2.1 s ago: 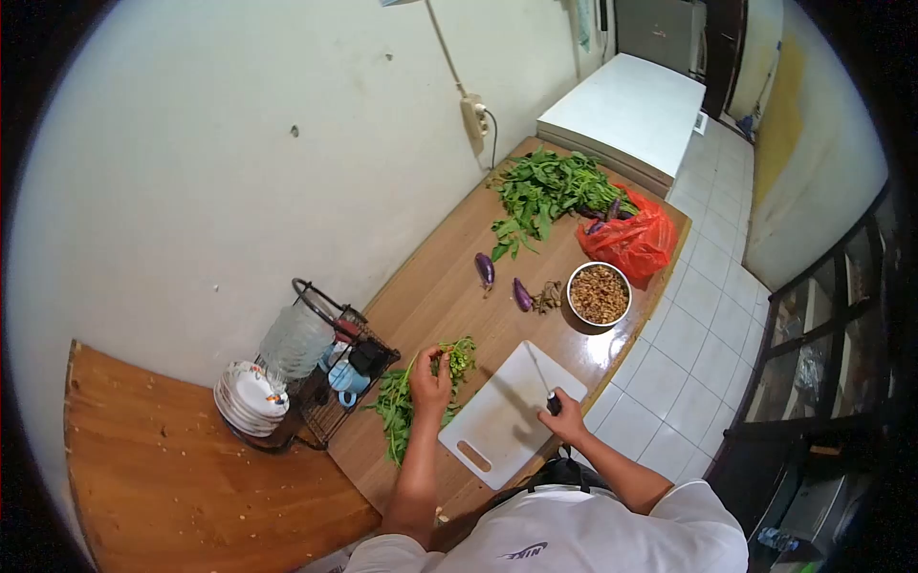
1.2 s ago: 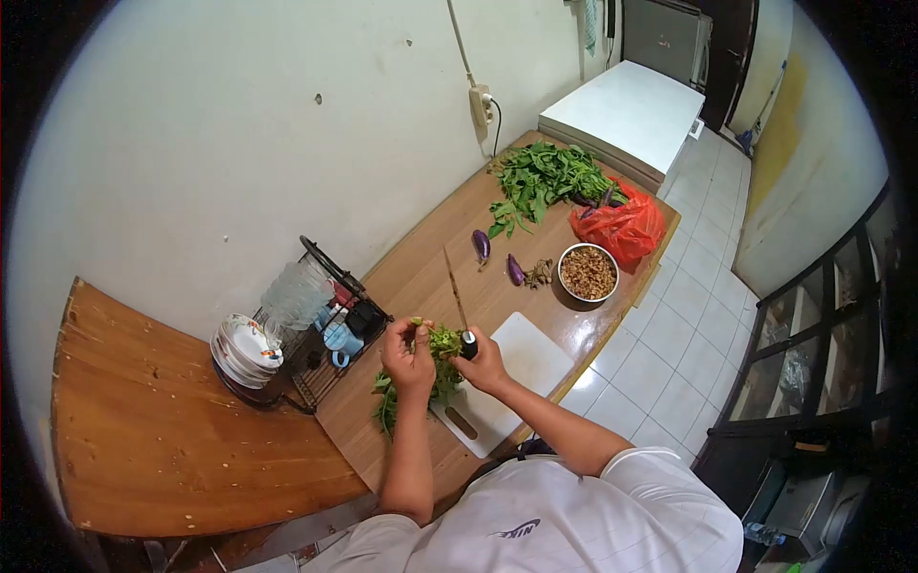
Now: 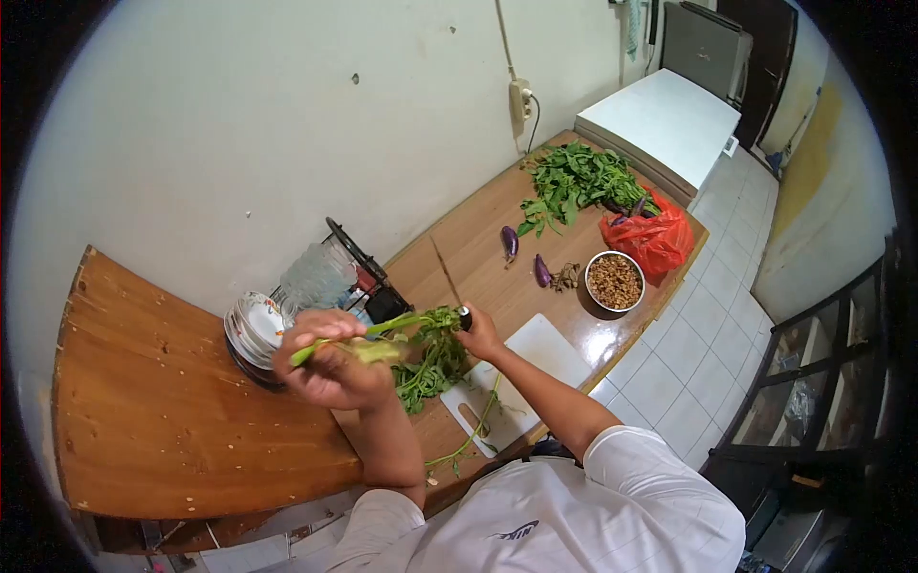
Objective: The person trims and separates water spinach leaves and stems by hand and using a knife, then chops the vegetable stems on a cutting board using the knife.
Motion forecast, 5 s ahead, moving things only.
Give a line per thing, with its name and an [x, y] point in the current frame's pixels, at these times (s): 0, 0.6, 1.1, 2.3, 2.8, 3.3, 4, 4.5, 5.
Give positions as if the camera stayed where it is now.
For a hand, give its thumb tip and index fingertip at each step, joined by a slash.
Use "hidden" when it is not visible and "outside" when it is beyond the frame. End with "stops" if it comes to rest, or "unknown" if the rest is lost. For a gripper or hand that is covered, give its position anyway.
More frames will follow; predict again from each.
black-handled kitchen knife: [450, 282] [439, 262] [507, 269] [479, 297] [511, 315] [495, 349] stops
bunch of water spinach: [435, 358] [434, 354] [447, 341] [451, 335] [447, 345] stops
long thick water spinach stalk: [376, 329] [342, 348] [309, 392] [416, 361] [380, 385] [459, 384] [536, 417] [651, 365] [568, 385]
thin wilted water spinach stalk: [376, 352] [313, 418] [249, 446] [417, 400] [389, 401] [453, 396] [458, 419] [385, 470] [413, 440]
left hand: [320, 349]/[306, 332] [247, 403]/[241, 382] [192, 421]/[198, 414] [421, 355]/[418, 357] [373, 383]/[371, 382] [456, 391]/[451, 386] [448, 415]/[456, 412] [372, 412]/[379, 411] [392, 410]/[392, 411]
right hand: [453, 331]/[459, 312] [456, 313]/[455, 294] [490, 306]/[495, 296] [484, 319]/[493, 323] [503, 333]/[520, 332] [509, 363]/[512, 360] [608, 350]/[593, 377] [728, 308]/[709, 330] [581, 340]/[574, 366]

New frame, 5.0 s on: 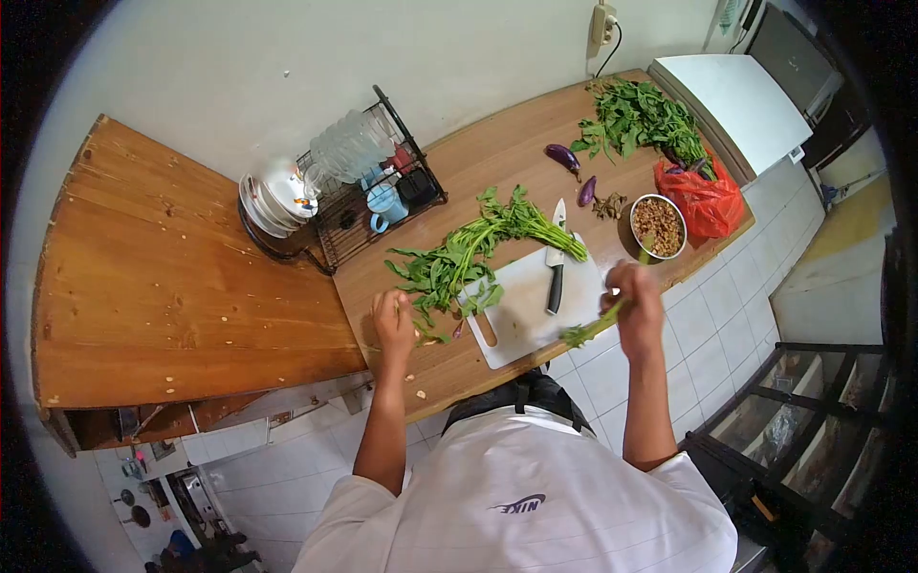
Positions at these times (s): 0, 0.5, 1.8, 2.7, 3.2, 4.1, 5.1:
long thick water spinach stalk: [612, 309] [496, 345] [479, 277] [609, 307] [613, 284] [587, 321] [556, 322]
thin wilted water spinach stalk: [419, 334] [431, 352] [440, 314] stops
left hand: [409, 295]/[408, 297] [425, 396]/[411, 381] [473, 298]/[474, 283] [574, 342]/[563, 349] [578, 327]/[582, 315] [512, 315]/[514, 310] [533, 327]/[536, 327]
right hand: [639, 265]/[623, 291] [464, 338]/[470, 327] [461, 278]/[464, 288] [639, 245]/[622, 277] [646, 230]/[630, 255] [607, 280]/[595, 302] [569, 286]/[557, 306]

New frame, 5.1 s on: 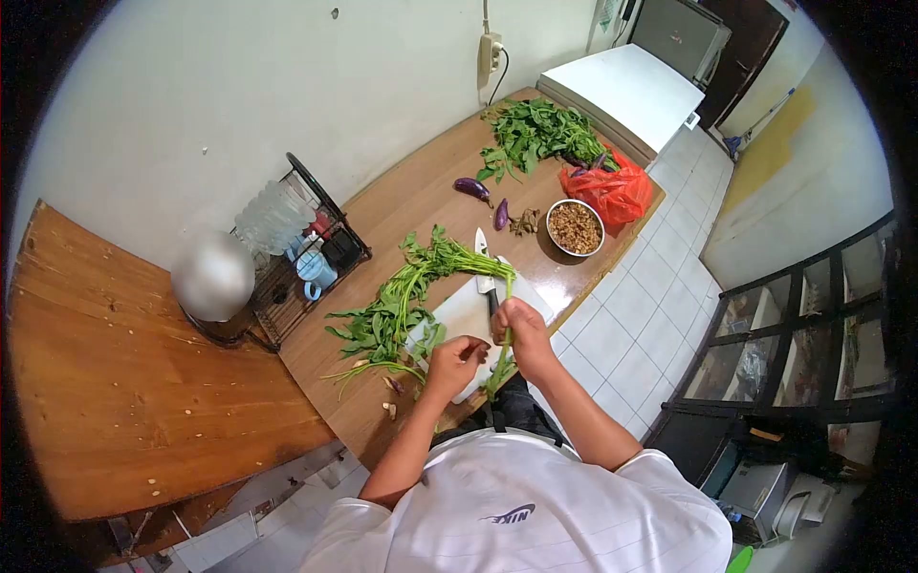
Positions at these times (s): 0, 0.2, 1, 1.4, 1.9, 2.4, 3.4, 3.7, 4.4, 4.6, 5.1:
long thick water spinach stalk: [506, 337] [525, 330] [494, 343] [483, 348] [441, 343] [440, 336] [420, 317] [391, 319] [388, 320] [383, 327] [372, 341]
left hand: [485, 350]/[488, 349] [472, 352]/[470, 349] [491, 351]/[492, 345] [475, 354]/[473, 352] [436, 333]/[438, 333] [433, 329]/[438, 328] [412, 309]/[415, 308] [375, 307]/[380, 308] [375, 313]/[381, 312] [373, 325]/[378, 320] [360, 337]/[364, 333]
right hand: [509, 301]/[503, 322] [532, 292]/[523, 314] [496, 329]/[498, 343] [496, 342]/[503, 352] [484, 356]/[479, 340] [457, 362]/[465, 362] [457, 363]/[461, 361] [480, 358]/[482, 355] [444, 372]/[449, 371] stops

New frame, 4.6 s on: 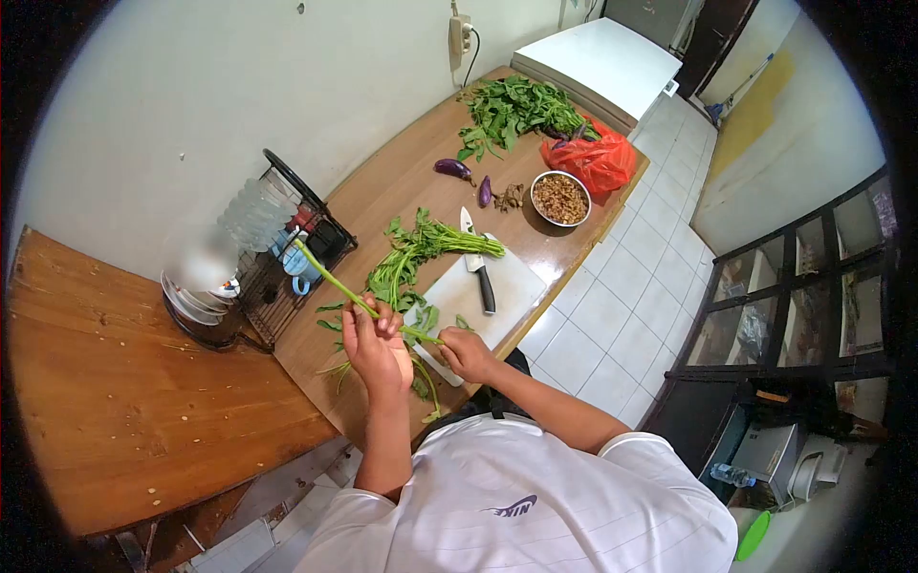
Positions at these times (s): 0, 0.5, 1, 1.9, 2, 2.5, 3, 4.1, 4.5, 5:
long thick water spinach stalk: [370, 309] [360, 324] [371, 316] [359, 325] [359, 327] [350, 313] [366, 312] [387, 332] [383, 325] [349, 318]
left hand: [358, 305]/[363, 300] [344, 317]/[348, 313] [342, 291]/[347, 288] [322, 301]/[328, 297] [324, 302]/[327, 298] [325, 294]/[329, 285] [346, 290]/[351, 281] [370, 320]/[375, 315] [356, 305]/[362, 294] [305, 288]/[313, 279]
right hand: [439, 347]/[444, 345] [444, 348]/[450, 350] [458, 365]/[460, 360] [460, 362]/[466, 362] [463, 356]/[468, 358] [438, 333]/[434, 338] [438, 380]/[430, 402] [465, 325]/[457, 311] [458, 338]/[446, 335] [470, 349]/[482, 353]

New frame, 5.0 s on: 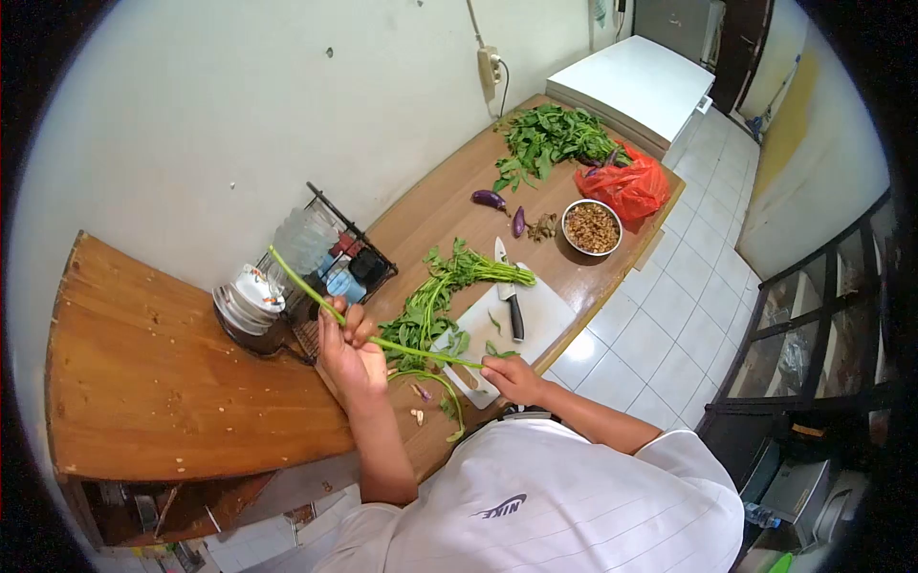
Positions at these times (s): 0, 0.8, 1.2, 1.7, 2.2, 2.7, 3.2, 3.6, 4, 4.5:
black-handled kitchen knife: [506, 289] [506, 289] [506, 289] [506, 289] [506, 289] [506, 289] [506, 289] [506, 288] [521, 319] [538, 343]
long thick water spinach stalk: [366, 337] [442, 365] [428, 386] [351, 405] [380, 357] [379, 353] [387, 351] [441, 342] [483, 342] [490, 311]
plucked water spinach leaves: [498, 350] [498, 350] [498, 350] [498, 350] [496, 360] [476, 369] [477, 379] [490, 384] stops
left hand: [324, 309]/[332, 302] [429, 356]/[434, 353] [415, 371]/[419, 368] [324, 394]/[323, 383] [374, 356]/[377, 351] [373, 354]/[376, 352] [380, 349]/[382, 347] [433, 335]/[437, 336] [482, 346]/[484, 343] [486, 312]/[492, 324]
right hand: [482, 372]/[494, 377] [493, 351]/[496, 361] [495, 334]/[499, 344] [526, 328]/[528, 332] [483, 345]/[496, 328] [484, 371]/[486, 364] [471, 371]/[468, 365] [507, 325]/[521, 308] [534, 352]/[536, 353] [561, 383]/[552, 388]

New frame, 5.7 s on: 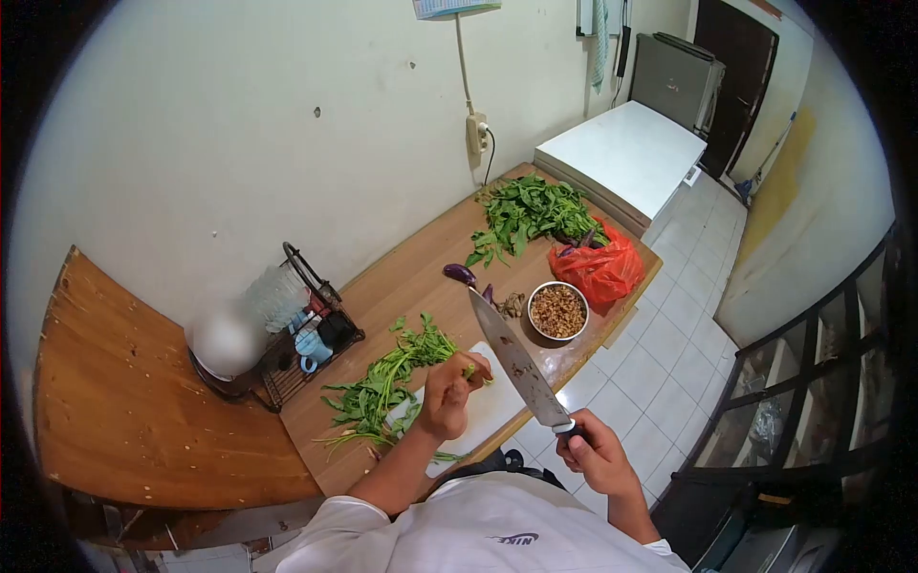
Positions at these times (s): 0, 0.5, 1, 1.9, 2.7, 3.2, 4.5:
black-handled kitchen knife: [528, 378] [535, 389] [502, 398] [506, 406] [557, 352] [572, 352] [499, 394]
long thick water spinach stalk: [470, 372] [493, 378] [474, 388] [462, 378] [525, 357] [525, 323] [469, 390]
left hand: [467, 374]/[483, 376] [497, 382]/[512, 379] [478, 394]/[490, 391] [484, 396]/[484, 385] [552, 317]/[549, 318] [545, 320]/[541, 307] [478, 392]/[484, 400]
right hand: [572, 438]/[560, 434] [576, 452]/[562, 452] [557, 457]/[547, 452] [553, 453]/[545, 457] [561, 388]/[552, 397] [573, 392]/[564, 399] [545, 445]/[532, 446]

